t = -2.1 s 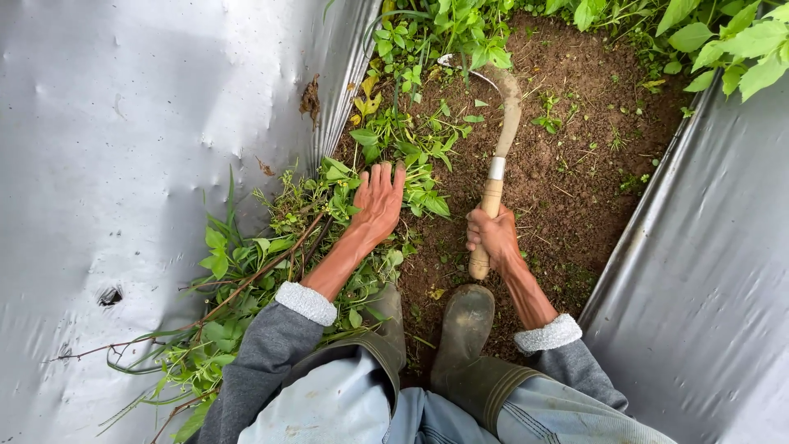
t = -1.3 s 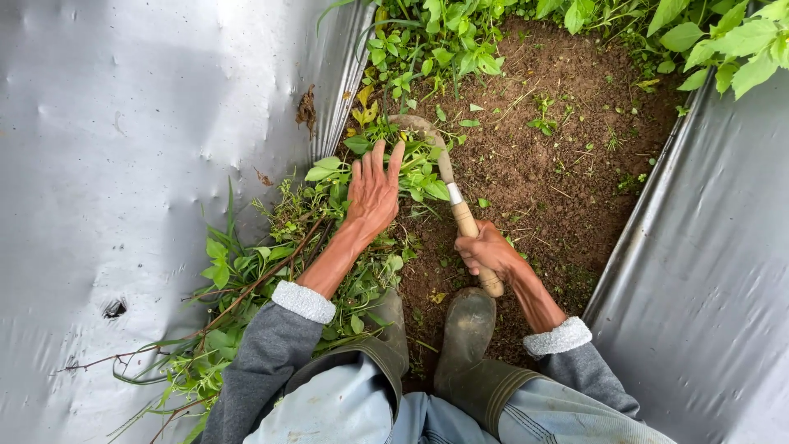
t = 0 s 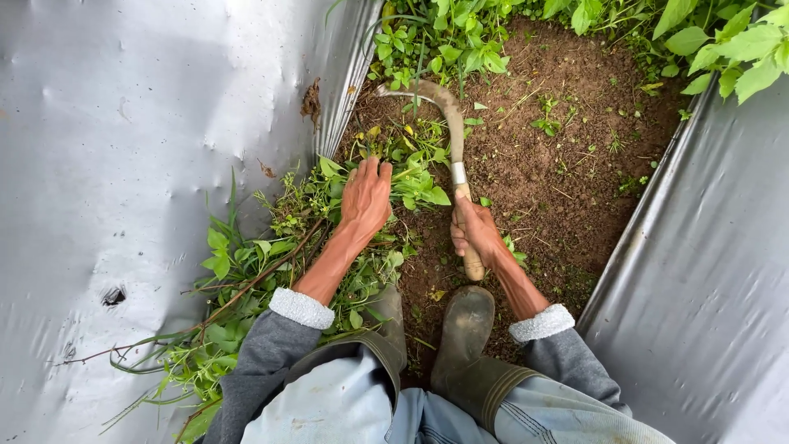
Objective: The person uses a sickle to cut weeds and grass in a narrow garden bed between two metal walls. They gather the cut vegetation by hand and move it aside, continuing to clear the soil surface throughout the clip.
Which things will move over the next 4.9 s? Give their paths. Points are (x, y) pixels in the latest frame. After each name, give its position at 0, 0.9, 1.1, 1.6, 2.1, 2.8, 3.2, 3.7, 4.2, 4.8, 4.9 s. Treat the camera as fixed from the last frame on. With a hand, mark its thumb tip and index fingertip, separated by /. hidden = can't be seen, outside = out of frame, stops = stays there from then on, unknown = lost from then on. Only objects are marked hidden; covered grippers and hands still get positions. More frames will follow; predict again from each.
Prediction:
curved sickle with wooden handle: (459, 174) (465, 208) (479, 196) (464, 197) (459, 202) (516, 169) (553, 159) (511, 159) (517, 150) (491, 158) (497, 160)
left hand: (372, 196)/(383, 168) (368, 198)/(388, 173) (368, 200)/(385, 173) (355, 191)/(360, 169) (365, 193)/(375, 163) (399, 191)/(417, 179) (404, 198)/(419, 177) stops
right hand: (458, 196)/(458, 227) (469, 230)/(477, 257) (477, 219)/(476, 248) (461, 218)/(465, 247) (466, 220)/(473, 246) (490, 202)/(496, 211) (501, 188)/(507, 194) (484, 195)/(490, 200) (486, 187)/(492, 193) (473, 197)/(479, 201) (472, 201)/(478, 205)

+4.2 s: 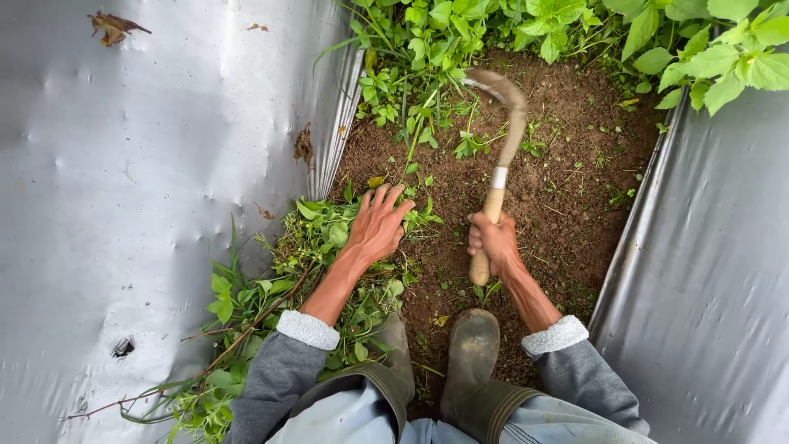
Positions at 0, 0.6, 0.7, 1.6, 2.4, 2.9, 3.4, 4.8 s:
curved sickle with wooden handle: (499, 178) (476, 187) (481, 188) (470, 210) (458, 225) (489, 198) (481, 191) (447, 180)
left hand: (394, 229)/(408, 208) (394, 229)/(407, 207) (394, 230)/(407, 208) (394, 230)/(407, 208) (408, 207)/(430, 161) (396, 224)/(399, 184) (378, 228)/(389, 197) (365, 231)/(383, 200)
right hand: (473, 214)/(479, 220) (461, 225)/(467, 228) (461, 229)/(467, 233) (454, 251)/(463, 254) (453, 261)/(458, 274) (497, 216)/(476, 243) (484, 210)/(461, 236) (454, 193)/(437, 222)

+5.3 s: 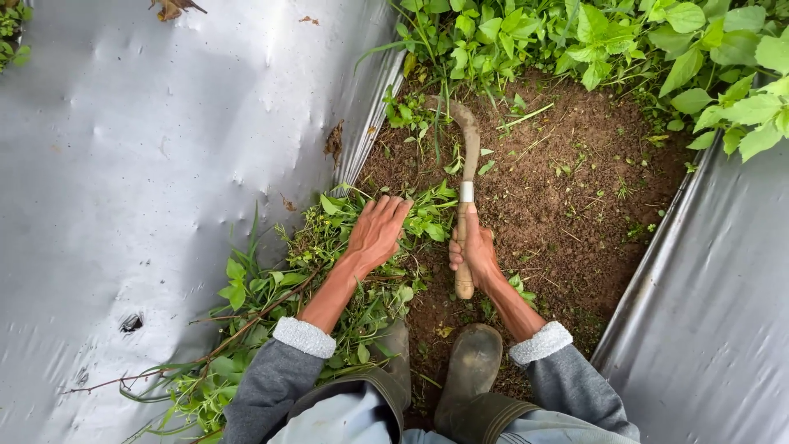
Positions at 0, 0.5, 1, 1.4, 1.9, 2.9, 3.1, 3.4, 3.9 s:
curved sickle with wooden handle: (467, 191) (465, 196) (483, 188) (453, 225) (497, 221) (500, 203) (484, 211) (479, 211) (465, 213)
right hand: (478, 206)/(458, 233) (479, 210)/(461, 239) (484, 208)/(463, 237) (469, 230)/(458, 264) (497, 239)/(475, 266) (494, 223)/(471, 250) (488, 228)/(471, 258) (483, 228)/(467, 258) (480, 225)/(464, 256)

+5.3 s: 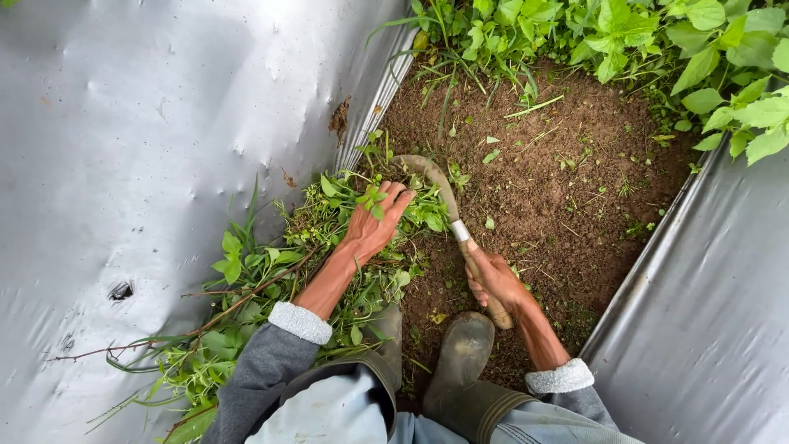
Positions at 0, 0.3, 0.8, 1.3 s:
curved sickle with wooden handle: (460, 231) (461, 218) (489, 200) (458, 230)
right hand: (474, 240)/(472, 275) (477, 227)/(466, 262) (488, 221)/(470, 254) (469, 246)/(467, 278)

